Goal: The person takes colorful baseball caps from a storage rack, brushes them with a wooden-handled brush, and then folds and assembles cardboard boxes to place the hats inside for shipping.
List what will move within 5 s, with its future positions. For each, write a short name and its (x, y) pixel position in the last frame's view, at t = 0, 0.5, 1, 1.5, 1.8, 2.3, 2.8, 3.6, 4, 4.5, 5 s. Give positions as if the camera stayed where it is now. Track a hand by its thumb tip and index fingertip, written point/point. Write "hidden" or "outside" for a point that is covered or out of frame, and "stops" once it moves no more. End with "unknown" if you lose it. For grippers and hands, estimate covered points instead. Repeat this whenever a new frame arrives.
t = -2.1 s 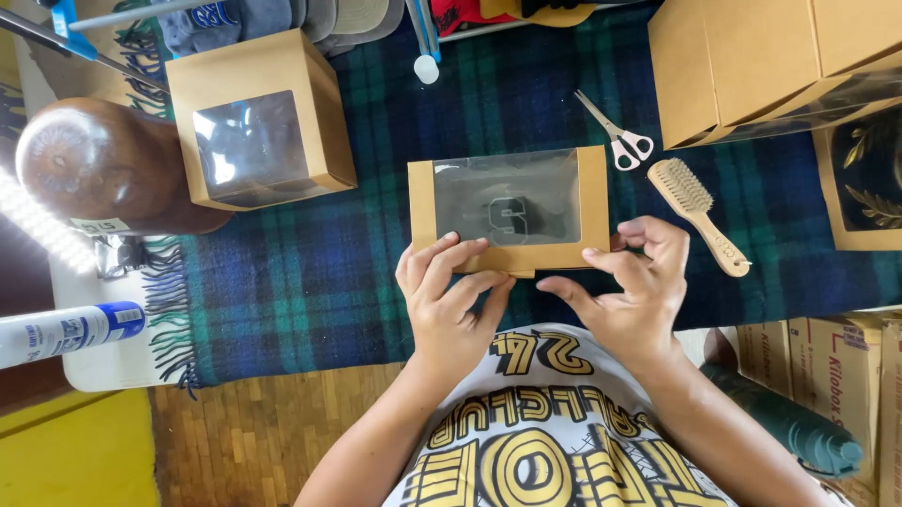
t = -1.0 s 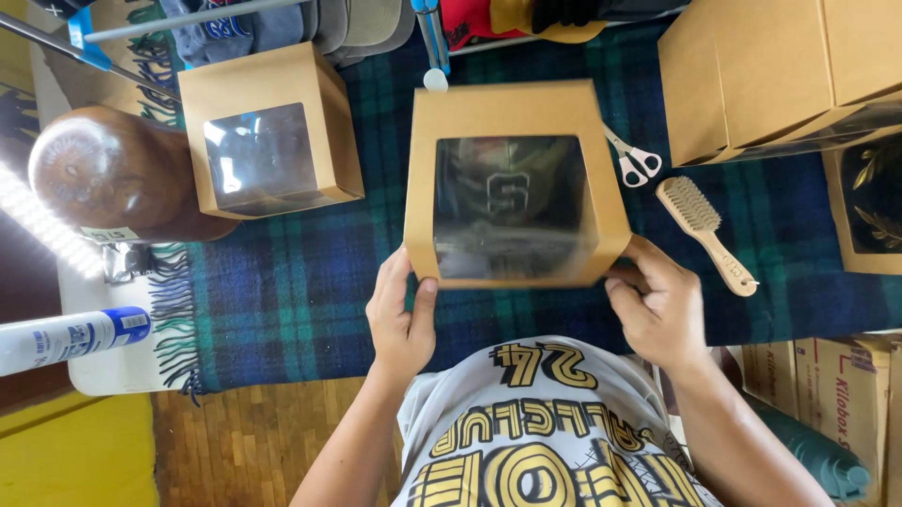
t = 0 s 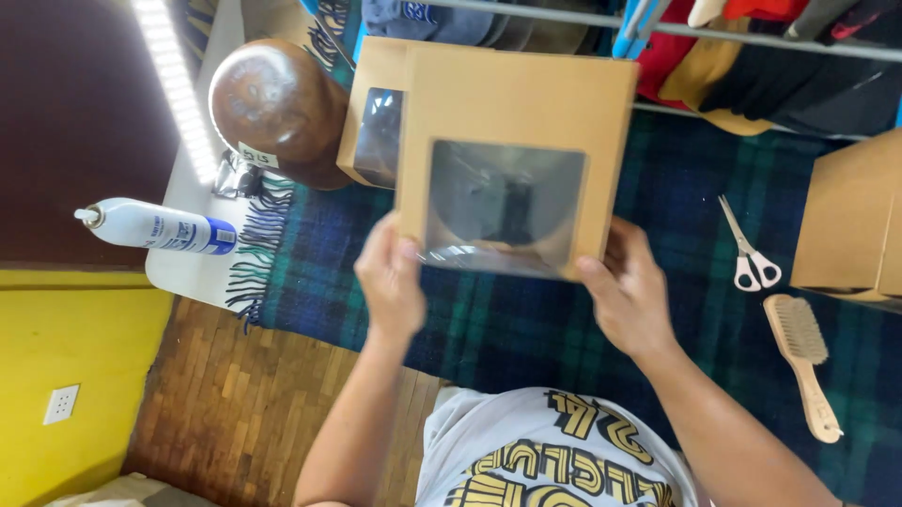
windowed cardboard box with dark S-logo cap: (513, 162) (388, 84) (393, 71) (403, 81) stops
multicolored cap with green brim: hidden hidden hidden hidden outside outside outside outside outside (681, 55) (642, 178)
left hand: (409, 240)/(414, 214) (288, 136)/(319, 164) (287, 127)/(314, 133) (462, 262)/(450, 258) (556, 258)/(557, 244) outside outside outside outside (652, 60)/outside (570, 150)/(596, 109)
right hand: (584, 256)/(601, 217) (435, 137)/(465, 124) (438, 131)/(470, 120) (579, 290)/(607, 245) (619, 304)/(636, 273) outside outside outside outside outside (775, 248)/(759, 238)

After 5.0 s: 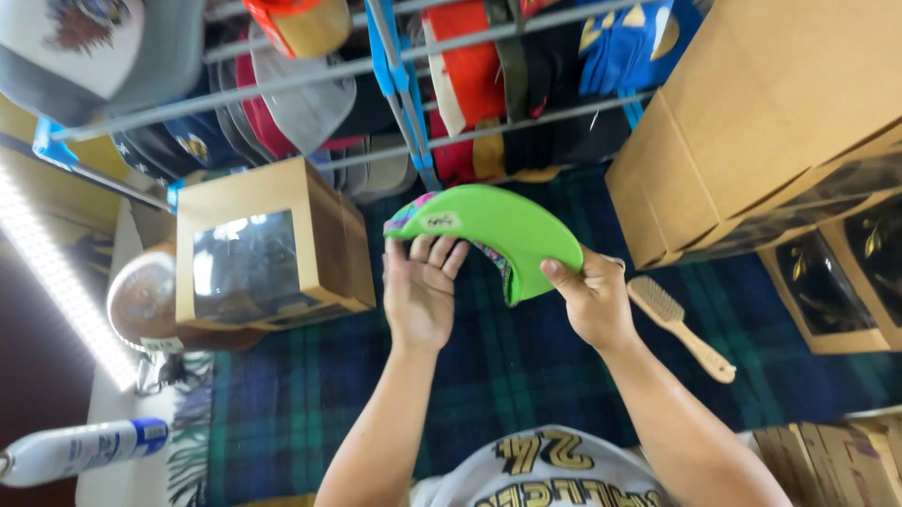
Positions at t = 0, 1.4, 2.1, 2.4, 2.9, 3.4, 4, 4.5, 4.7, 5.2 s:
multicolored cap with green brim: (486, 239) (528, 284) (517, 288) (501, 270) (502, 279) (495, 268) (496, 329) (492, 322) (495, 319) (495, 313)
small white numbered sticker: (441, 221) (508, 250) (496, 266) hidden hidden hidden (533, 298) (512, 305) (512, 308) (513, 315)
left hand: (387, 249)/(395, 215) (508, 322)/(493, 293) (488, 318)/(459, 258) (428, 305)/(473, 280) (429, 299)/(472, 278) (492, 327)/(466, 288) (522, 338)/(493, 282) (503, 302)/(499, 291) (502, 300)/(499, 295) (497, 318)/(501, 325)
right hand: (546, 260)/(538, 257) (603, 308)/(598, 298) (593, 327)/(592, 322) (543, 327)/(524, 326) (573, 331)/(556, 311) (545, 326)/(537, 314) (559, 316)/(558, 314) (541, 328)/(540, 316) stops

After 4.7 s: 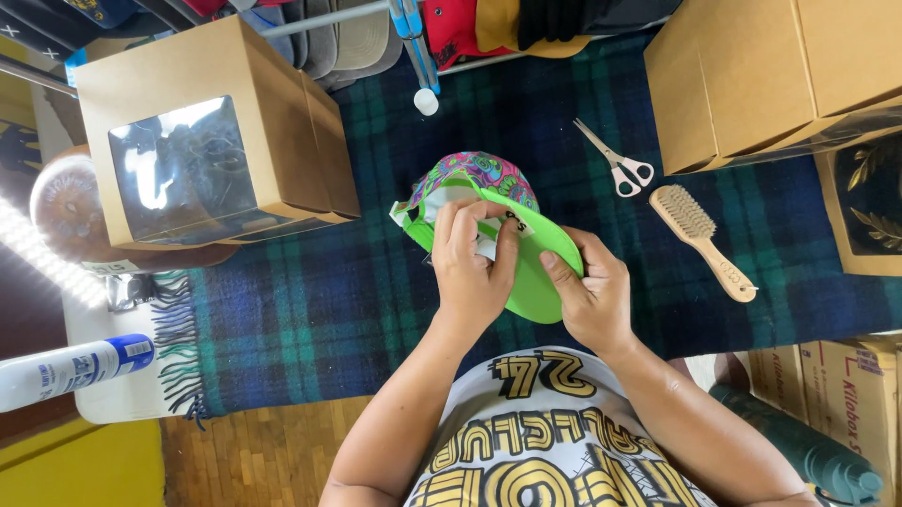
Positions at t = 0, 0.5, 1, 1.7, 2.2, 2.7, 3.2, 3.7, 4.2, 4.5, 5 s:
multicolored cap with green brim: (493, 228) (490, 223) (521, 211) (509, 199) (506, 201) (487, 158) (481, 178) stops
small white numbered sticker: (517, 224) (519, 232) (472, 264) (127, 270) (115, 270) stops
wooden-handled brush: (700, 241) (700, 241) (700, 241) (700, 241) (700, 241) (700, 241) (700, 241) (637, 247) (599, 213) (553, 235) (452, 258)
left hand: (506, 216)/(504, 210) (500, 239)/(504, 246) (474, 270)/(455, 270) (115, 279)/(114, 298) (95, 270)/(104, 288) (382, 320)/(411, 255) (419, 214)/(455, 196) (424, 230)/(450, 204) (420, 223)/(449, 202) (422, 222)/(450, 203) (412, 244)/(445, 231)
right hand: (548, 250)/(549, 232) (551, 242)/(553, 230) (579, 222)/(594, 211) (566, 197)/(586, 182) (562, 203)/(576, 182) (517, 254)/(511, 244) (657, 233)/(663, 214) (652, 257)/(657, 245) (583, 225)/(609, 203) (536, 250)/(558, 226) (467, 271)/(468, 262)

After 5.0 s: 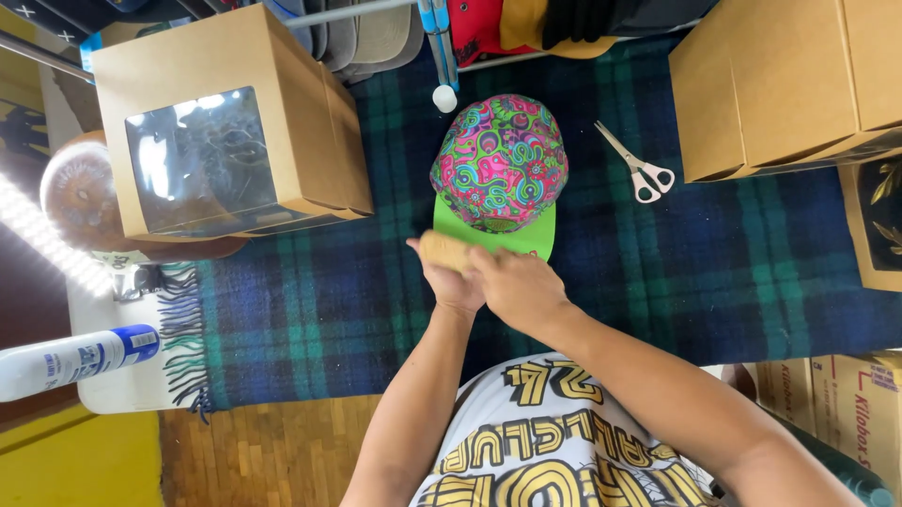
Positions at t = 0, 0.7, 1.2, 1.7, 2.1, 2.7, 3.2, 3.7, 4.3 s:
multicolored cap with green brim: (498, 176) (497, 181) (505, 197) (503, 225) (499, 234) (496, 210) (485, 211) (487, 216) (491, 220)
wooden-handled brush: (465, 259) (601, 212) (627, 179) (598, 183) (593, 181) (566, 244) (638, 192) (630, 178) (586, 194)
left hand: (421, 243)/(456, 230) (430, 227)/(461, 204) (432, 241)/(464, 209) (485, 287)/(475, 218) (431, 253)/(459, 219) (405, 265)/(441, 207) (390, 259)/(436, 204) (407, 251)/(446, 196) (395, 256)/(419, 206)
right hand: (480, 273)/(481, 264) (599, 226)/(608, 221) (634, 203)/(645, 191) (589, 204)/(601, 192) (598, 185)/(604, 180) (570, 260)/(569, 247) (637, 213)/(653, 204) (639, 189)/(648, 179) (592, 206)/(594, 189)

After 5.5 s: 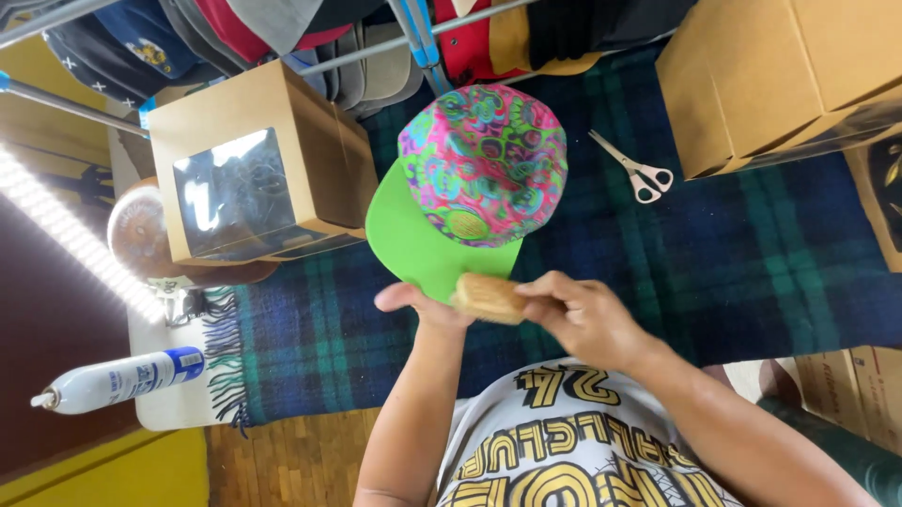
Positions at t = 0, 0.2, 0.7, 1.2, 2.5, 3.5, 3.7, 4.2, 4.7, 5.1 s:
multicolored cap with green brim: (469, 187) (468, 192) (462, 197) (493, 191) (514, 210) (473, 221) (493, 242) (510, 273) (520, 285) (508, 208)
wooden-handled brush: (507, 300) (561, 253) (622, 221) (674, 243) stops
left hand: (439, 303)/(435, 239) (479, 307)/(464, 219) (519, 337)/(487, 221) (585, 302)/(533, 218) (498, 246)/(495, 210) (406, 220)/(438, 188) (417, 233)/(458, 201) (440, 234)/(464, 213) (429, 242)/(498, 213) (458, 239)/(445, 199)
right hand: (525, 305)/(525, 289) (577, 265)/(582, 253) (626, 238)/(637, 228) (550, 317)/(555, 282) (586, 274)/(584, 268) (502, 355)/(487, 260) (579, 205)/(588, 166) (608, 237)/(547, 202) (567, 205)/(566, 211) (537, 148)/(546, 118)

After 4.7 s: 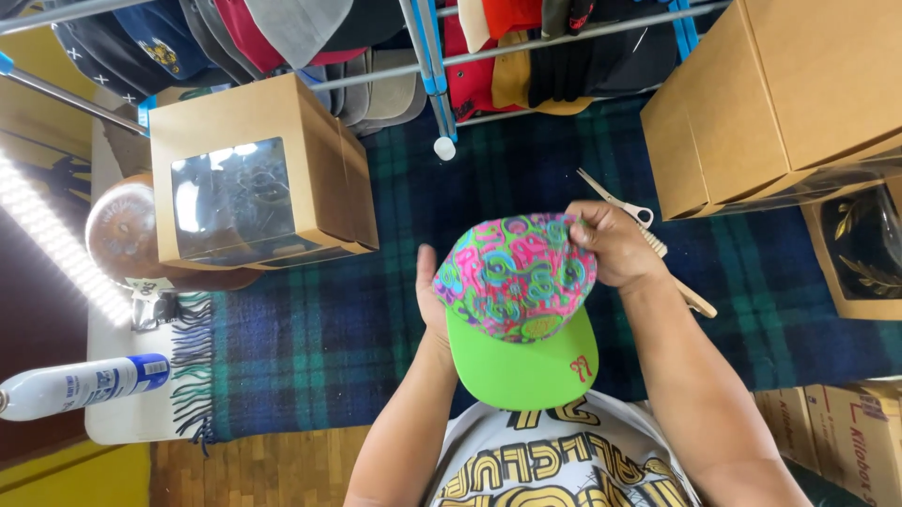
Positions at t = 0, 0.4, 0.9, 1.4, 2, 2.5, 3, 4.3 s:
multicolored cap with green brim: (519, 303) (509, 229) (492, 196) stops
left hand: (429, 257)/(497, 234) (454, 256)/(443, 217) (499, 287)/(460, 227) (495, 261)/(463, 210) (497, 252)/(459, 203) (467, 215)/(459, 191) (474, 224)/(460, 202) (448, 292)/(405, 252)
right hand: (564, 231)/(562, 236) (539, 175)/(548, 149) (509, 276)/(526, 227) (506, 258)/(522, 206) outside outside unknown

